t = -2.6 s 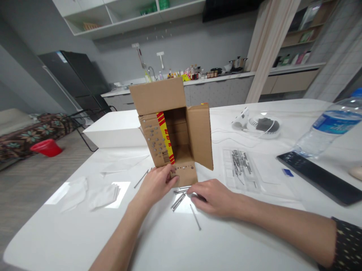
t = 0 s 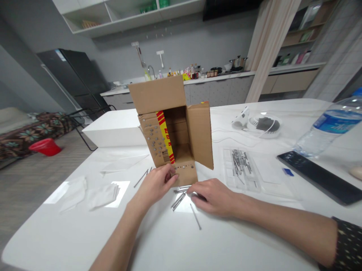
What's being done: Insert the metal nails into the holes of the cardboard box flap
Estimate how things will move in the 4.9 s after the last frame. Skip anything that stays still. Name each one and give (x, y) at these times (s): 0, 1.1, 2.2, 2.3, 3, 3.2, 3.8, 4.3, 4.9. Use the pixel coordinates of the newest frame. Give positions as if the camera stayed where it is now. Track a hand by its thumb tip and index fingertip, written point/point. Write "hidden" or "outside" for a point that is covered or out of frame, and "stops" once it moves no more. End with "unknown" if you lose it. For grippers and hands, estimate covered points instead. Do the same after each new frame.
left hand: (175, 175)/(172, 179) (176, 175)/(173, 179) (175, 176)/(173, 180) (176, 176)/(173, 180) (175, 175)/(173, 179) (175, 174)/(173, 177) (173, 171)/(172, 174) (173, 171)/(174, 172) (175, 173)/(176, 171)

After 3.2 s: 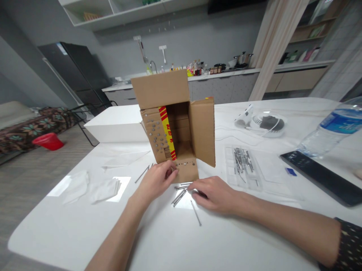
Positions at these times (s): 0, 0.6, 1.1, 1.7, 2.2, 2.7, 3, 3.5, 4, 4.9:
left hand: (176, 171)/(174, 174) (174, 168)/(173, 170) (174, 168)/(175, 169) (176, 170)/(177, 167) stops

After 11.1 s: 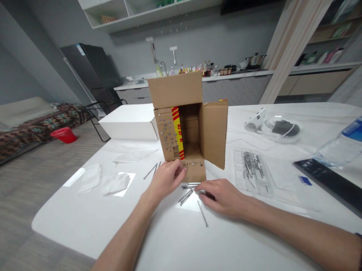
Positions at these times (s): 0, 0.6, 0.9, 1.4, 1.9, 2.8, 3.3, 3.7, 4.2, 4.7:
left hand: (184, 169)/(179, 175) (181, 170)/(176, 182) (180, 169)/(176, 181) (185, 171)/(178, 184) (186, 171)/(178, 184) (181, 171)/(174, 176) (181, 187)/(177, 192) (175, 204)/(175, 204) (174, 201)/(177, 202) (181, 194)/(182, 197)

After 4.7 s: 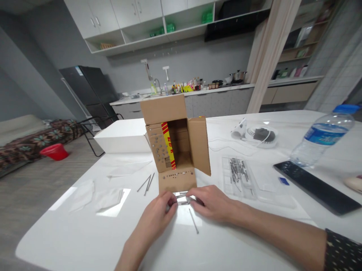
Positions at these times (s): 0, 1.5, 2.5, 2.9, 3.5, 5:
long silver nail: (178, 198) (160, 169) hidden hidden hidden hidden
long silver nail: (182, 196) (182, 196) (182, 196) (183, 193) (181, 192) (163, 173)
left hand: (173, 203)/(175, 207) (162, 168)/(162, 168) (179, 187)/(178, 191) (180, 195)/(178, 197) (179, 192)/(178, 196) (162, 173)/(164, 172)

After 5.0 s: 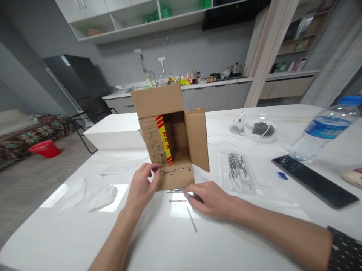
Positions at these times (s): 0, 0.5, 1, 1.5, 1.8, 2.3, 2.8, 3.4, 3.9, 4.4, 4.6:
long silver nail: (175, 192) (175, 192) (175, 192) (178, 191) (178, 189) (165, 173) (160, 169) (161, 170) hidden hidden hidden
left hand: (158, 171)/(160, 169) (164, 173)/(165, 173) (175, 189)/(173, 191) (175, 190)/(174, 193) (173, 189)/(172, 193) (161, 174)/(163, 174) (158, 172)/(158, 171) (160, 172)/(160, 173) (170, 181)/(172, 182) (173, 187)/(174, 190) (175, 189)/(174, 193)

